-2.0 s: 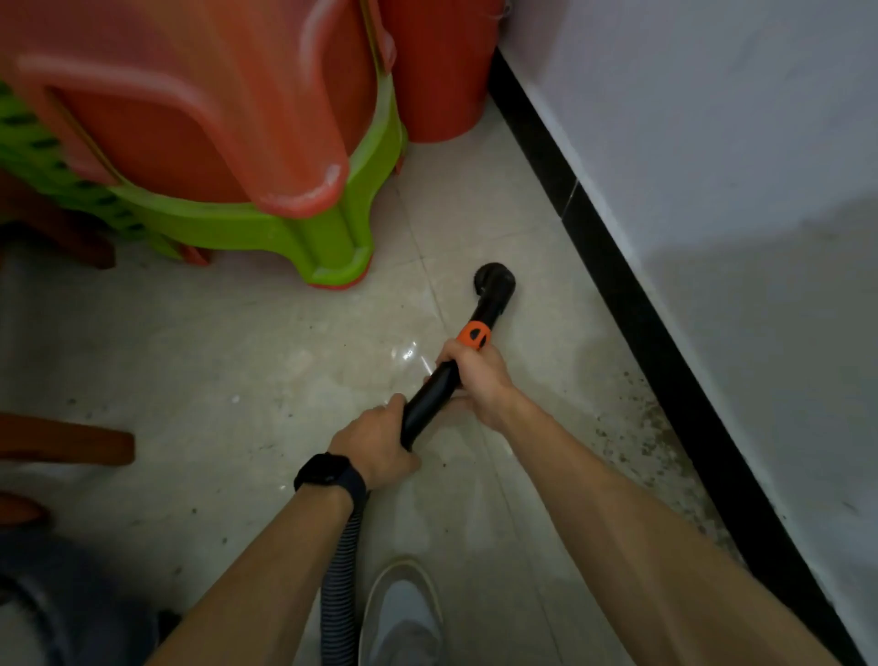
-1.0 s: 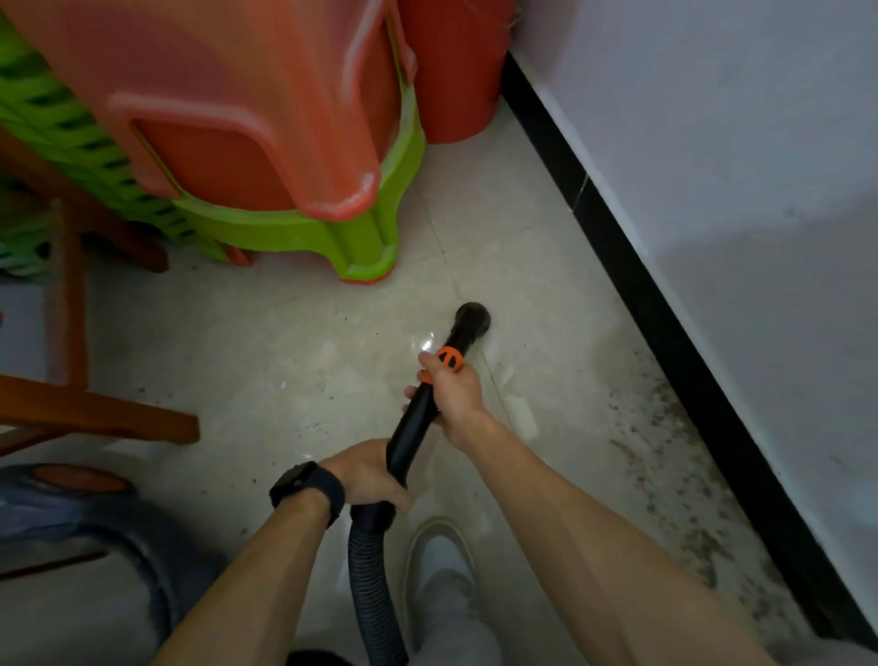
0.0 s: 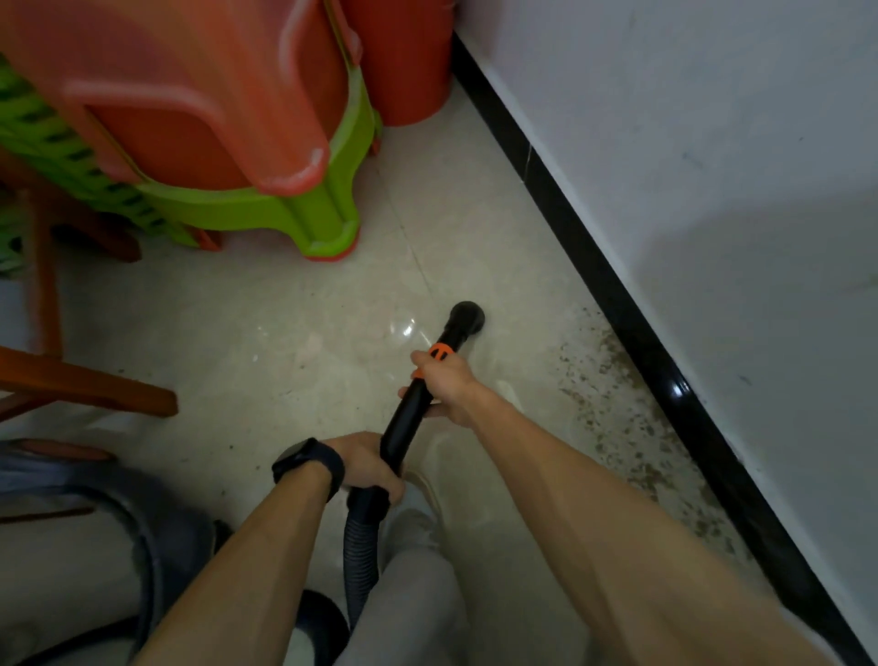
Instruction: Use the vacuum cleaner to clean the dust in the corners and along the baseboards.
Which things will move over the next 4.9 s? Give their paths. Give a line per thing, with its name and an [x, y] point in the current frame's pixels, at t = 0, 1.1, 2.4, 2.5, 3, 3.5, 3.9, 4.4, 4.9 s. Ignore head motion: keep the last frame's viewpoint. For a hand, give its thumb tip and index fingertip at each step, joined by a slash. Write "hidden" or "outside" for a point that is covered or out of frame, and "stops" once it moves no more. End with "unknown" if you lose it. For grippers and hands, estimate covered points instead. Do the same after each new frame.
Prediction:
black vacuum hose wand with orange collar and round nozzle: [429, 371] [519, 338] [443, 437] [443, 427] [349, 518] [402, 501] [364, 497] [320, 601] [352, 489]
left hand: [404, 501]/[399, 486] [516, 430]/[498, 409] [373, 515]/[369, 484] [374, 508]/[369, 476] [345, 533]/[347, 510] [391, 566]/[388, 536] [366, 560]/[349, 534] outside/[296, 650] [350, 532]/[335, 531]
right hand: [413, 355]/[419, 364] [496, 346]/[509, 338] [441, 412]/[443, 413] [440, 401]/[443, 406] [377, 464]/[383, 475] [422, 428]/[418, 440] [370, 412]/[370, 431] [328, 514]/[335, 529] [350, 415]/[355, 435]

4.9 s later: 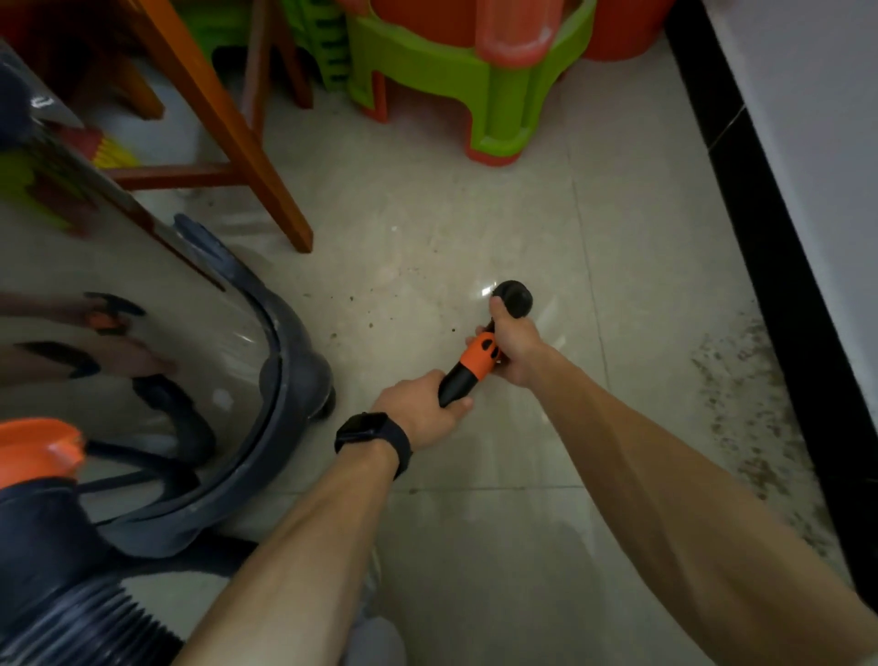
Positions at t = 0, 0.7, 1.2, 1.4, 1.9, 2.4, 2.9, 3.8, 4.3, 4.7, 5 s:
black vacuum hose wand with orange collar and round nozzle: [473, 364] [453, 461] [630, 504] [652, 494] [681, 446] [713, 419] [736, 391] [722, 382] [713, 412] [659, 444] [631, 464]
left hand: [470, 395]/[448, 394] [458, 566]/[446, 560] [567, 599]/[558, 573] [600, 567]/[608, 547] [575, 549]/[562, 506] [623, 516]/[616, 463] [652, 483]/[641, 429] [662, 493]/[655, 452] [619, 499]/[620, 447] [544, 537]/[564, 487] [506, 552]/[532, 504]
right hand: [491, 297]/[484, 320] [438, 412]/[460, 417] [635, 459]/[647, 479] [616, 481]/[623, 494] [653, 437]/[651, 438] [649, 432]/[650, 437] [671, 404]/[671, 410] [668, 397]/[689, 415] [647, 419]/[667, 430] [628, 435]/[627, 437] [593, 453]/[598, 462]

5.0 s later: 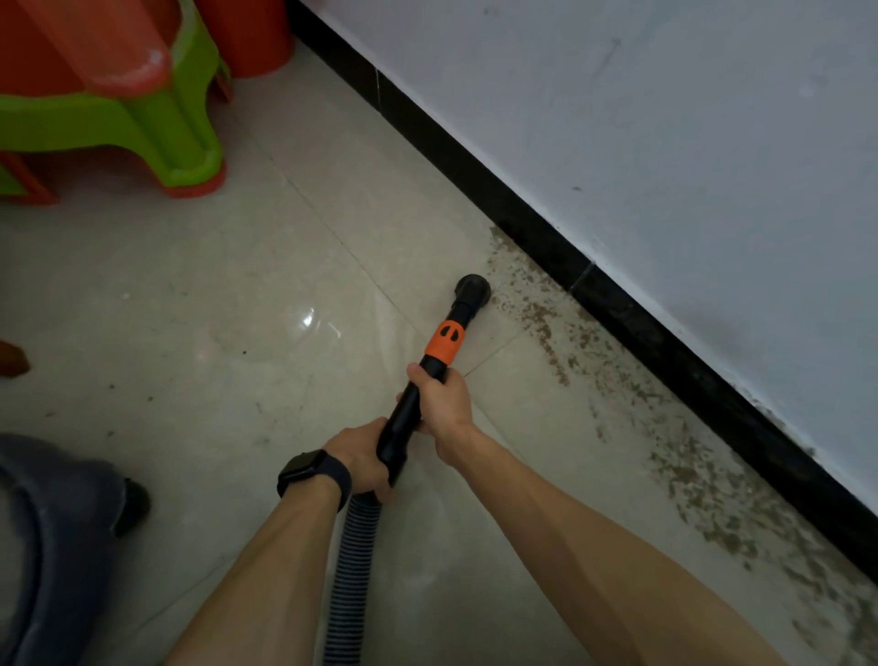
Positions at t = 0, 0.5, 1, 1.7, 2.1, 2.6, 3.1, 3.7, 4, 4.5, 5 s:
black vacuum hose wand with orange collar and round nozzle: [438, 357] [463, 356] [501, 333] [499, 295] [482, 280] [491, 288] [488, 334] [432, 405] [448, 405] [480, 373] [504, 344]
left hand: [388, 496]/[393, 444] [415, 472]/[413, 426] [455, 446]/[450, 401] [467, 388]/[459, 359] [456, 372]/[451, 351] [464, 390]/[465, 364] [436, 439]/[434, 410] [358, 538]/[363, 482] [365, 527]/[372, 474] [407, 477]/[407, 444] [437, 439]/[437, 405]
right hand: [405, 368]/[416, 373] [440, 369]/[440, 371] [486, 327]/[481, 347] [483, 290]/[480, 309] [463, 275]/[469, 294] [471, 295]/[483, 302] [458, 343]/[461, 347] [419, 388]/[423, 398] [441, 387]/[441, 398] [471, 356]/[471, 368] [493, 327]/[490, 341]

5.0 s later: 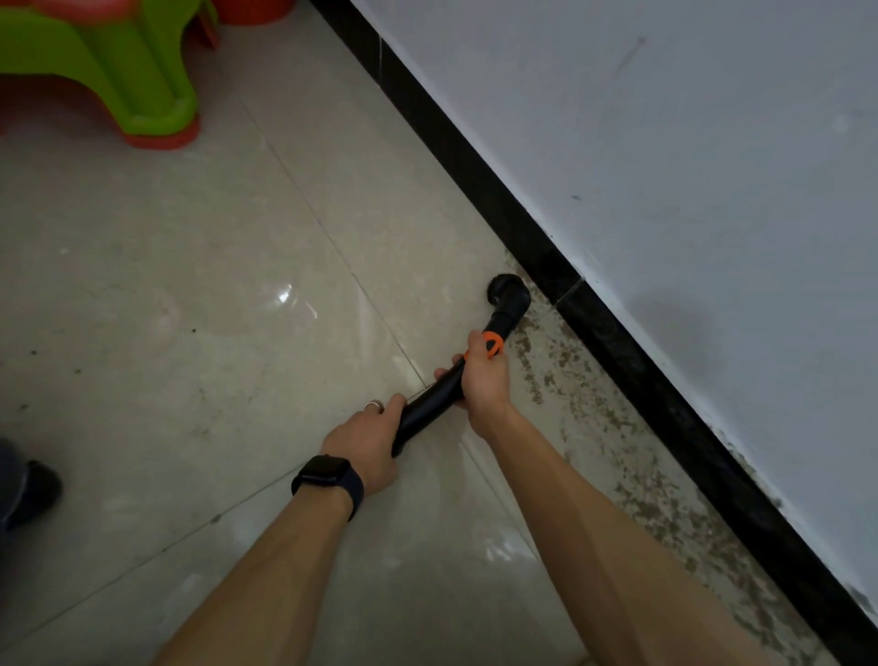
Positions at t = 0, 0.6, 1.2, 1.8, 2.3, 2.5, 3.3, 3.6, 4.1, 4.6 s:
black vacuum hose wand with orange collar and round nozzle: [479, 354] [488, 333] [467, 294] [484, 346] [463, 443] [462, 450] [493, 421] [497, 410] [505, 380] [509, 359]
left hand: [395, 449]/[399, 412] [409, 428]/[416, 385] [409, 402]/[411, 355] [455, 420]/[447, 380] [405, 509]/[399, 478] [403, 518]/[399, 488] [436, 477]/[443, 432] [441, 461]/[449, 417] [447, 459]/[443, 419] [454, 432]/[451, 395]
right hand: [469, 335]/[466, 349] [480, 313]/[473, 326] [459, 278]/[469, 292] [476, 327]/[478, 340] [453, 421]/[454, 430] [455, 430]/[456, 439] [467, 419]/[474, 425] [472, 409]/[474, 416] [484, 380]/[483, 380] [493, 357]/[493, 358]

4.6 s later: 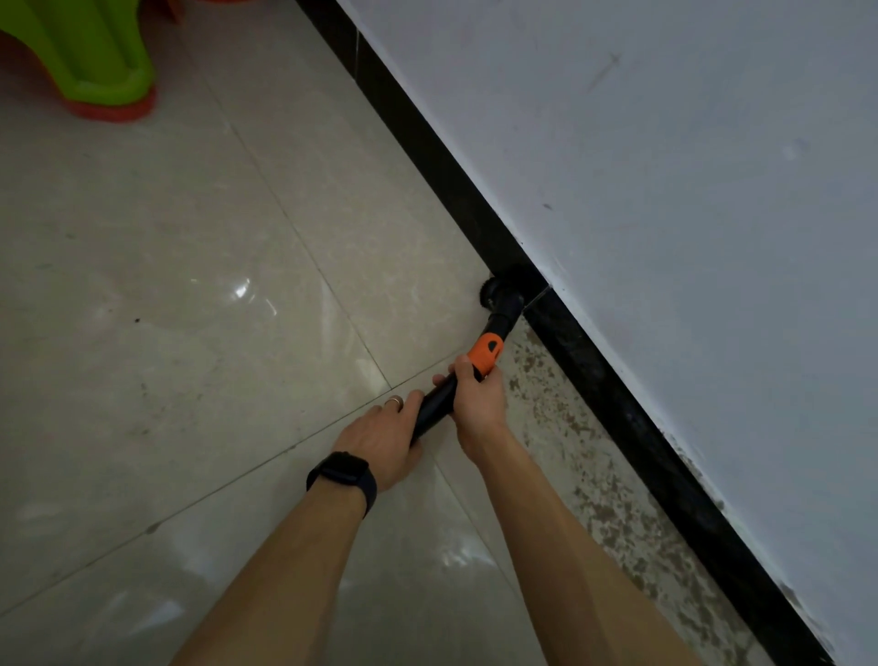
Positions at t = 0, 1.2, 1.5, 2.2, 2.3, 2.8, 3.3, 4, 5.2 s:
black vacuum hose wand with orange collar and round nozzle: [477, 363] [448, 380] [406, 432] [434, 476] [439, 471] [448, 448] [470, 417] [477, 370] [420, 481]
left hand: [419, 435]/[418, 397] [373, 457]/[374, 433] [320, 497]/[323, 474] [348, 528]/[370, 476] [358, 526]/[374, 477] [375, 499]/[382, 458] [405, 471]/[409, 429] [403, 428]/[416, 385] [325, 519]/[345, 477]
right hand: [461, 360]/[461, 361] [422, 378]/[449, 376] [415, 398]/[421, 407] [448, 443]/[445, 449] [450, 441]/[447, 444] [456, 418]/[453, 426] [444, 413]/[471, 407] [445, 371]/[457, 374] [428, 455]/[422, 460]

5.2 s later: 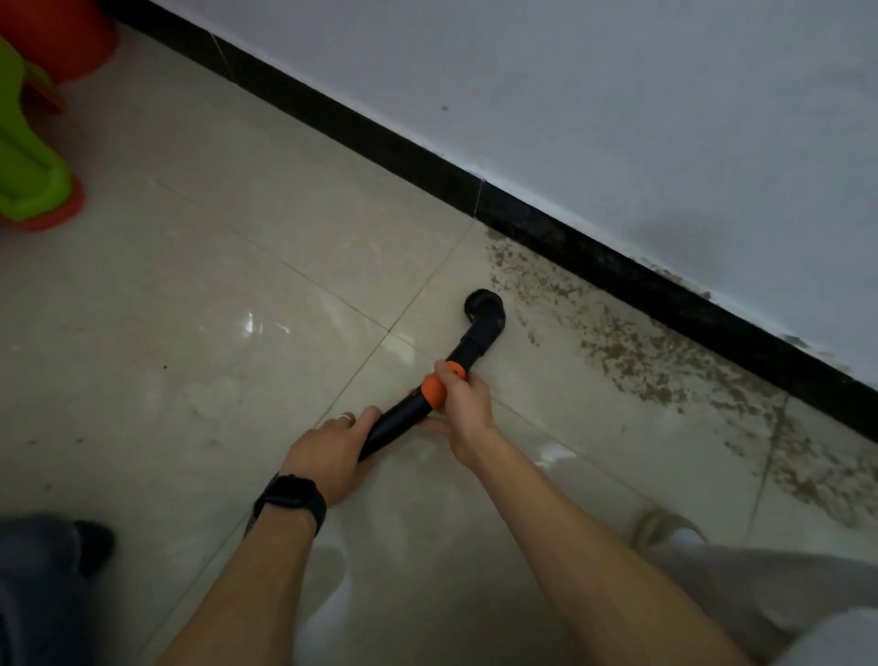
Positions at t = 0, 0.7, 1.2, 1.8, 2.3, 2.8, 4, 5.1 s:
black vacuum hose wand with orange collar and round nozzle: [438, 387] [472, 359] [482, 338] [485, 315] [477, 297] [448, 273] [506, 456] [503, 379]
left hand: [374, 445]/[377, 410] [420, 422]/[429, 370] [418, 435]/[427, 370] [436, 401]/[443, 343] [432, 356]/[439, 308] [420, 347]/[415, 300] [462, 552]/[457, 529] [461, 449]/[455, 423]
right hand: [434, 365]/[435, 373] [471, 340]/[475, 351] [471, 322]/[490, 328] [468, 303]/[483, 314] [459, 289]/[475, 301] [431, 265]/[449, 278] [482, 446]/[500, 439] [476, 382]/[492, 378]

